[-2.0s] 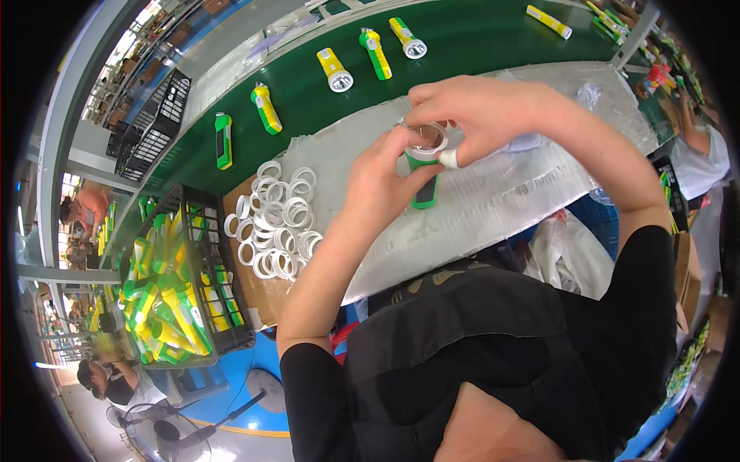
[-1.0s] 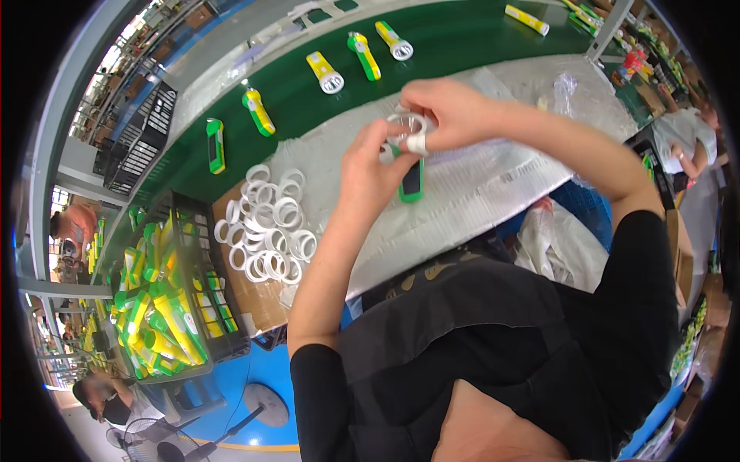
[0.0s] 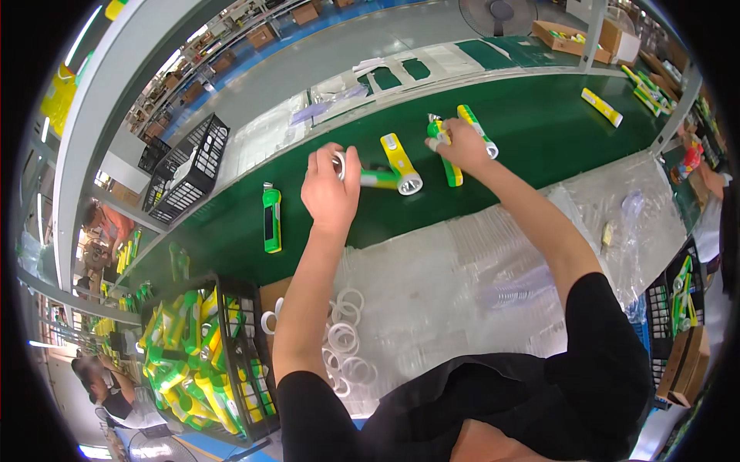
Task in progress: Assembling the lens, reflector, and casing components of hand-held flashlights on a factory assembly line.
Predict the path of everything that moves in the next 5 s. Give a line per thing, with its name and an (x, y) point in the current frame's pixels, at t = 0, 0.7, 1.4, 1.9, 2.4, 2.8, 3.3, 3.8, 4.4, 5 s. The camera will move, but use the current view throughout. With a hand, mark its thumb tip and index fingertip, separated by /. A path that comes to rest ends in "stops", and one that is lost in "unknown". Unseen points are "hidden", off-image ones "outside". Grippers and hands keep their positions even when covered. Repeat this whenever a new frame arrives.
green and yellow flashlight: (370, 177) (406, 195) stops
green and yellow flashlight: (446, 154) (469, 223) (493, 378) (514, 361) (472, 377) (448, 328) (452, 317) (459, 328) (470, 328) (472, 331)
white plastic ring: (340, 167) (416, 214) stops
white plastic ring: hidden hidden hidden hidden hidden hidden (425, 292) (436, 292) (473, 286) (483, 285)
left hand: (364, 159)/(347, 147) (415, 198)/(434, 199) (484, 353)/(498, 326) (478, 298)/(474, 271) (450, 356)/(462, 330) (378, 287)/(359, 257) (433, 321)/(422, 302) (448, 325)/(442, 303) (483, 321)/(475, 300) (484, 305)/(476, 289)
right hand: (425, 144)/(444, 132) (455, 250)/(460, 199) (481, 355)/(470, 333) (519, 333)/(496, 314) (452, 355)/(437, 339) (434, 315)/(419, 287) (434, 300)/(427, 276) (455, 321)/(440, 266) (496, 309)/(485, 285) (481, 334)/(489, 284)

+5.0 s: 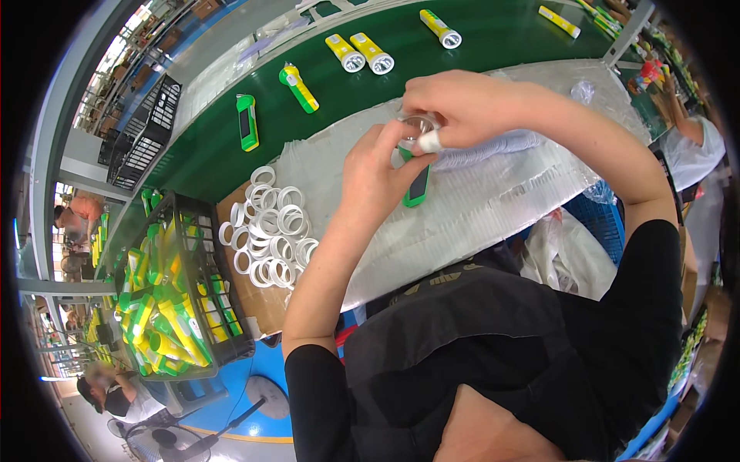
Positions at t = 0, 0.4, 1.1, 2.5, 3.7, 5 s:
green and yellow flashlight: (416, 173) (415, 176) (416, 175) (436, 261) (297, 70) (297, 70)
green and yellow flashlight: (298, 89) (298, 89) (298, 89) (298, 89) (394, 121) (464, 199)
white plastic ring: (419, 127) (412, 126) (411, 127) (426, 266) (298, 86) (298, 86)
left hand: (427, 155)/(412, 132) (427, 154)/(414, 130) (429, 151)/(415, 127) (467, 322)/(455, 283) (369, 108)/(396, 139) (420, 188)/(422, 156)
right hand: (422, 163)/(423, 121) (416, 147)/(428, 110) (415, 137)/(429, 112) (464, 301)/(404, 287) (408, 155)/(388, 115) (430, 181)/(411, 168)

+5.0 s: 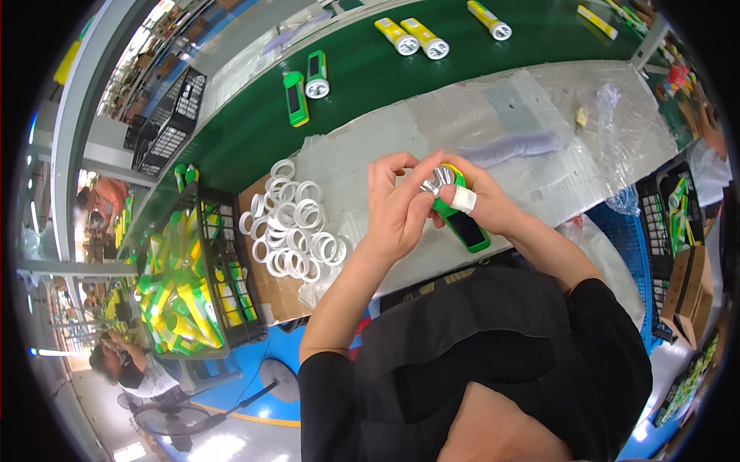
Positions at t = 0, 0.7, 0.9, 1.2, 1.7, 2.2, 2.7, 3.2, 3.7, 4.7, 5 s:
green and yellow flashlight: (459, 213) (372, 168) (380, 164) (388, 162) (394, 164) (409, 167) (414, 171) (411, 170) (410, 166) (393, 30) (393, 30)
green and yellow flashlight: (296, 99) (296, 99) (296, 99) (296, 99) (296, 99) (296, 99) (296, 99) (296, 99) (296, 99) (382, 106) (436, 185)
white plastic ring: hidden hidden (285, 168) (336, 127) (367, 138) (412, 130) (415, 125) (409, 126) (426, 134) (411, 35) (411, 35)
left hand: (429, 192)/(431, 159) (300, 147)/(273, 135) (300, 173)/(284, 155) (354, 149)/(336, 137) (388, 166)/(375, 140) (434, 158)/(413, 135) (436, 148)/(416, 128) (433, 147)/(413, 124) (443, 186)/(409, 106) (393, 128)/(367, 100) (386, 124)/(387, 110)
right hand: (438, 185)/(422, 171) (356, 144)/(348, 132) (366, 145)/(358, 133) (372, 148)/(364, 133) (388, 135)/(367, 100) (439, 140)/(422, 120) (430, 146)/(437, 119) (405, 139)/(418, 102) (428, 153)/(409, 114) (370, 74)/(375, 88) (426, 168)/(409, 153)

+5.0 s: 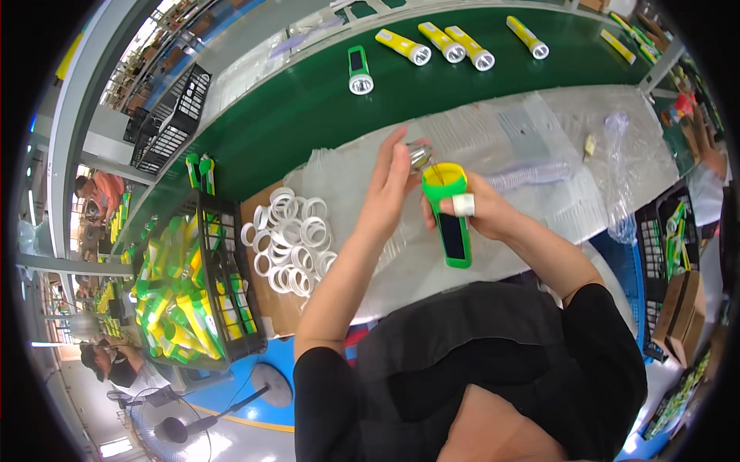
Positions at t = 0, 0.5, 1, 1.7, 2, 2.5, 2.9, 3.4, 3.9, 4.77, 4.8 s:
green and yellow flashlight: (450, 215) (470, 272) (510, 245) (442, 266) (421, 218) (416, 205) (420, 204) (429, 206) stops
white plastic ring: hidden hidden hidden hidden hidden (350, 182) (385, 181) (426, 171) (444, 169) (438, 162) (437, 161)
left hand: (403, 149)/(403, 132) (468, 276)/(474, 211) (471, 199)/(469, 167) (407, 236)/(427, 211) (363, 216)/(326, 184) (360, 197)/(340, 180) (404, 209)/(387, 181) (430, 212)/(420, 173) (458, 194)/(438, 169) (456, 187)/(435, 164) (455, 187)/(435, 164)
right hand: (443, 199)/(423, 179) (442, 244)/(427, 226) (522, 198)/(497, 187) (410, 236)/(398, 234) (403, 197)/(384, 182) (396, 197)/(383, 176) (399, 198)/(384, 173) (442, 192)/(430, 149) (459, 185)/(453, 157) (434, 171)/(449, 134) (432, 171)/(445, 135)

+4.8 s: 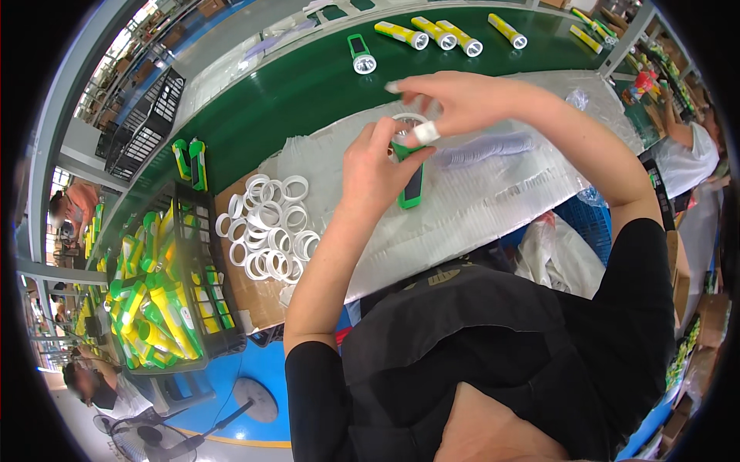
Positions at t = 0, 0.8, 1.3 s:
green and yellow flashlight: (409, 174) (397, 189) (318, 99)
white plastic ring: (409, 128) (377, 150) (321, 118)
left hand: (428, 153)/(408, 130) (402, 145)/(375, 142) (291, 134)/(262, 103)
right hand: (406, 132)/(416, 104) (384, 212)/(383, 192) (328, 97)/(306, 91)

